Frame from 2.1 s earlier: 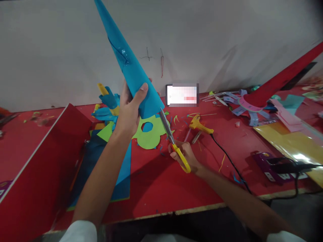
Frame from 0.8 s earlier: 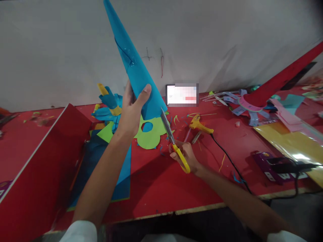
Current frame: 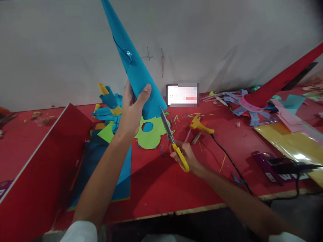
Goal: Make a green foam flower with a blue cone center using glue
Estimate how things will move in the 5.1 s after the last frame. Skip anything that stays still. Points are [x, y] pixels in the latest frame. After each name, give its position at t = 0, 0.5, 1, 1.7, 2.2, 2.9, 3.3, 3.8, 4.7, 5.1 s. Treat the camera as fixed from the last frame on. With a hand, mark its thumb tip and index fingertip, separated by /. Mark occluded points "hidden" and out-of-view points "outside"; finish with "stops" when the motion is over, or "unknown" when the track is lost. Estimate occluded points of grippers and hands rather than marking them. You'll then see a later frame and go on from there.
blue foam cone: [135, 68] [129, 66] [133, 68] [134, 70] [129, 69] [131, 71] [132, 71] [131, 71] [126, 69] [127, 71]
left hand: [152, 83]/[144, 69] [144, 81]/[137, 65] [148, 83]/[142, 69] [151, 83]/[146, 75] [145, 82]/[139, 77] [147, 86]/[143, 82] [148, 86]/[142, 83] [148, 85]/[142, 81] [142, 82]/[135, 81] [143, 83]/[137, 82]
right hand: [169, 153]/[174, 154] [167, 154]/[173, 154] [167, 153]/[175, 153] [168, 153]/[173, 153] [165, 157]/[172, 154] [166, 157]/[174, 154] [160, 156]/[175, 154] [165, 155]/[175, 154] [165, 159]/[173, 155] [166, 158]/[173, 154]

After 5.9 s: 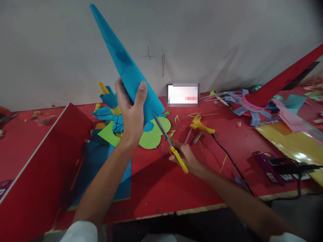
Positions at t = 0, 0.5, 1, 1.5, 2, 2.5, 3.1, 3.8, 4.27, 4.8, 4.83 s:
left hand: [144, 82]/[137, 81] [141, 81]/[131, 80] [145, 84]/[134, 81] [145, 84]/[136, 82] [140, 78]/[137, 81] [139, 79]/[137, 81] [136, 80]/[133, 82] [130, 78]/[126, 79] [138, 86]/[131, 81] [138, 87]/[131, 78] [139, 88]/[131, 78]

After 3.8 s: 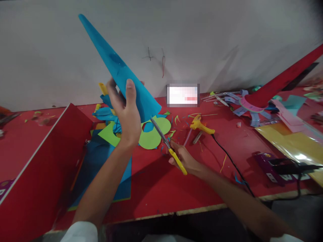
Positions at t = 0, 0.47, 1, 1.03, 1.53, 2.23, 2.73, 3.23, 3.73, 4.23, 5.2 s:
blue foam cone: [123, 75] [126, 77] [128, 77] [128, 77] [124, 78] [123, 89] [162, 142] stops
yellow-handled scissors: [168, 145] [169, 145] [169, 145] [169, 145] [168, 144] [172, 133] [176, 128] [175, 129] [174, 130] [174, 130] [166, 138]
left hand: [130, 79]/[126, 80] [137, 87]/[131, 82] [138, 88]/[131, 79] [138, 88]/[131, 79] [136, 85]/[130, 83] [131, 93]/[125, 90] [149, 132]/[149, 129] [149, 134]/[149, 131] [149, 135]/[151, 132] [155, 138]/[153, 134] [158, 139]/[158, 135]
right hand: [166, 160]/[172, 154] [165, 158]/[172, 154] [162, 158]/[173, 154] [161, 158]/[173, 154] [163, 158]/[171, 154] [169, 139]/[180, 141] [171, 135]/[184, 139] [170, 136]/[183, 139] [169, 137]/[182, 140] [170, 137]/[182, 140] [163, 149]/[173, 144]

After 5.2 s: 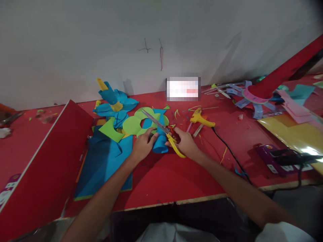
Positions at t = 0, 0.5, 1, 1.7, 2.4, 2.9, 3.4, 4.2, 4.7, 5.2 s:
blue foam cone: [161, 136] [159, 134] [149, 119] [120, 77] [121, 71] [119, 70] [114, 66] [105, 65] [105, 65] [108, 68]
yellow-handled scissors: [166, 132] [165, 135] [173, 129] [169, 138] stops
right hand: [163, 143]/[172, 138] [163, 146]/[168, 136] [167, 141]/[172, 140] [164, 150]/[172, 149] [165, 146]/[172, 148] [166, 147]/[172, 146] [165, 147]/[172, 147] [165, 148]/[172, 145] [162, 150]/[174, 146] [162, 150]/[173, 146]

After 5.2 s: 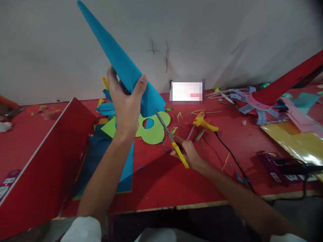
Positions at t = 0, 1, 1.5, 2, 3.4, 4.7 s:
blue foam cone: [123, 67] [125, 71] [129, 68] [133, 64] [129, 63] [129, 64]

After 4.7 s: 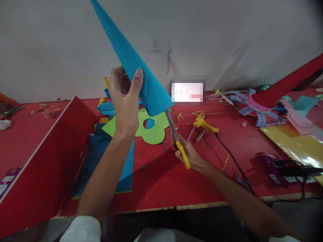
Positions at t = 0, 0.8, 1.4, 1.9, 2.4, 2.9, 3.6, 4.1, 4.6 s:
blue foam cone: [133, 64] [132, 64] [128, 64] [128, 65] [125, 64] [124, 65] [127, 68] [125, 68] [121, 67]
yellow-handled scissors: [176, 138] [174, 140] [173, 140] [173, 140] [171, 141] [171, 141] [172, 141] [172, 140] [170, 142]
right hand: [170, 150]/[176, 147] [165, 153]/[176, 149] [166, 152]/[177, 148] [166, 151]/[178, 148] [166, 153]/[176, 148] [165, 153]/[176, 149] [164, 153]/[178, 148] [166, 152]/[178, 149] [164, 155]/[176, 150]

